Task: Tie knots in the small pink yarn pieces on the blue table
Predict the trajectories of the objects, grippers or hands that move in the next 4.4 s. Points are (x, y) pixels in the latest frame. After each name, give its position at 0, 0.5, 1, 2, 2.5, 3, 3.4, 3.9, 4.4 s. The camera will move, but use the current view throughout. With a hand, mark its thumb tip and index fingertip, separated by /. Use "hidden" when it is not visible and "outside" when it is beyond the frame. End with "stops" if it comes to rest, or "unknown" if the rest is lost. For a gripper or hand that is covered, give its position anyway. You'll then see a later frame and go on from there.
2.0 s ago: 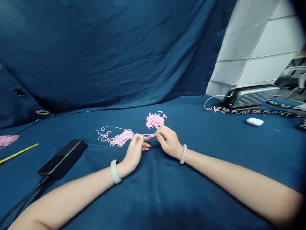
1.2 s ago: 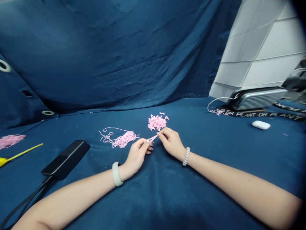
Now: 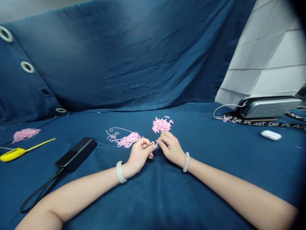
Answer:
short pink yarn piece: (154, 144) (155, 140) (157, 147) (160, 155) (156, 148) (154, 143) (153, 142) (155, 145) (156, 148)
left hand: (156, 144)/(150, 145) (153, 141)/(153, 139) (160, 148)/(159, 147) (160, 156)/(157, 160) (156, 148)/(153, 150) (155, 144)/(150, 145) (154, 143)/(148, 145) (155, 145)/(150, 147) (158, 147)/(153, 150)
right hand: (159, 140)/(158, 145) (158, 140)/(159, 145) (158, 142)/(156, 146) (153, 150)/(162, 157) (154, 142)/(159, 149) (156, 139)/(158, 144) (154, 147)/(158, 149) (159, 144)/(157, 145) (158, 149)/(156, 150)

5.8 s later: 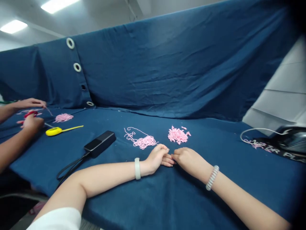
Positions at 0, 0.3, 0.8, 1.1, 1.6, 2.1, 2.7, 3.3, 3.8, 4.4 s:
short pink yarn piece: (171, 156) (172, 153) (172, 153) (172, 154) (173, 150) (173, 148) (175, 140) (172, 133) (173, 135) (174, 133)
left hand: (169, 149)/(167, 149) (169, 150)/(168, 149) (174, 154)/(169, 148) (173, 152)/(170, 148) (174, 152)/(171, 150) (174, 148)/(173, 148) (173, 142)/(172, 142) (173, 135)/(169, 132) (173, 137)/(170, 136) (174, 138)/(171, 136)
right hand: (177, 158)/(177, 163) (175, 155)/(174, 158) (174, 153)/(171, 155) (173, 153)/(170, 153) (174, 150)/(171, 152) (174, 146)/(172, 146) (174, 141)/(173, 140) (173, 134)/(170, 131) (174, 136)/(171, 132) (173, 135)/(172, 131)

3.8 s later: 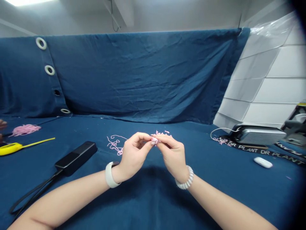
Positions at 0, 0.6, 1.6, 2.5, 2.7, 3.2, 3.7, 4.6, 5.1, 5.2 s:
short pink yarn piece: (154, 141) (155, 138) (155, 139) (175, 134) (169, 135) (172, 147) (155, 170) (166, 164) (169, 162) (169, 165)
left hand: (154, 142)/(151, 141) (155, 143)/(153, 141) (154, 141)/(155, 141) (146, 141)/(150, 151) (138, 134)/(136, 151) (136, 129)/(138, 136) (150, 148)/(152, 143) (149, 148)/(147, 150) (149, 149)/(148, 155) (151, 150)/(149, 155)
right hand: (155, 141)/(153, 138) (155, 140)/(154, 136) (157, 140)/(156, 144) (196, 111)/(197, 122) (193, 114)/(198, 121) (204, 129)/(206, 136) (164, 175)/(165, 176) (195, 142)/(193, 146) (188, 143)/(189, 136) (188, 144)/(188, 137)

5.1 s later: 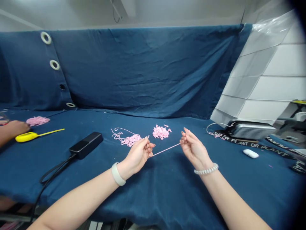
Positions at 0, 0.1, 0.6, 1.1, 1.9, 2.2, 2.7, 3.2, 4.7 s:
short pink yarn piece: (166, 149) (166, 152) (167, 152) (158, 158) (159, 161) (159, 167) (155, 166) (159, 164) (163, 166)
left hand: (150, 138)/(148, 143) (151, 139)/(149, 144) (156, 145)/(157, 148) (160, 147)/(159, 148) (162, 150)/(163, 148) (163, 154)/(162, 156) (160, 149)/(158, 152) (159, 149)/(156, 150) (164, 156)/(160, 157)
right hand: (184, 134)/(185, 128) (183, 135)/(184, 129) (179, 135)/(181, 132) (162, 146)/(162, 151) (159, 151)/(161, 155) (160, 151)/(161, 155) (159, 149)/(157, 153) (154, 165)/(153, 169) (167, 159)/(174, 163)

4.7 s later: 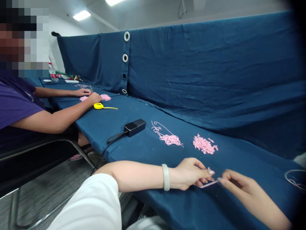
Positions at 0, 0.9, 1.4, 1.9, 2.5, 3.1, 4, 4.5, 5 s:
short pink yarn piece: (209, 183) (217, 185) (213, 176) (213, 177) (215, 174) (214, 176) (216, 180) (213, 176) (219, 184)
left hand: (217, 174)/(209, 171) (227, 192)/(219, 194) (223, 184)/(215, 182) (221, 183)/(216, 185) (220, 181)/(216, 182) (221, 178)/(218, 183) (221, 179)/(220, 183) (220, 179)/(218, 181) (229, 189)/(223, 195)
right hand: (219, 179)/(225, 188) (218, 176)/(220, 183) (213, 176)/(214, 189) (217, 176)/(220, 191) (225, 165)/(222, 174) (218, 169)/(216, 175) (219, 174)/(217, 176) (218, 168)/(215, 175) (217, 180)/(209, 182)

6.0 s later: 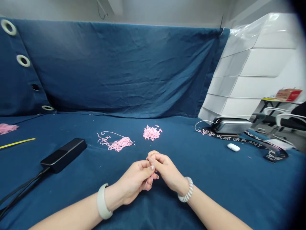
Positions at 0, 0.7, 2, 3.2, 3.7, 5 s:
short pink yarn piece: (152, 170) (151, 166) (149, 157) (154, 173) (152, 165) (147, 172)
left hand: (157, 165)/(154, 172) (155, 165)/(152, 173) (150, 159)/(151, 162) (158, 173)/(154, 172) (153, 165)/(151, 165) (147, 158)/(146, 160)
right hand: (148, 159)/(152, 167) (151, 158)/(152, 160) (151, 154)/(153, 162) (148, 164)/(153, 177) (149, 163)/(154, 172) (150, 162)/(152, 168)

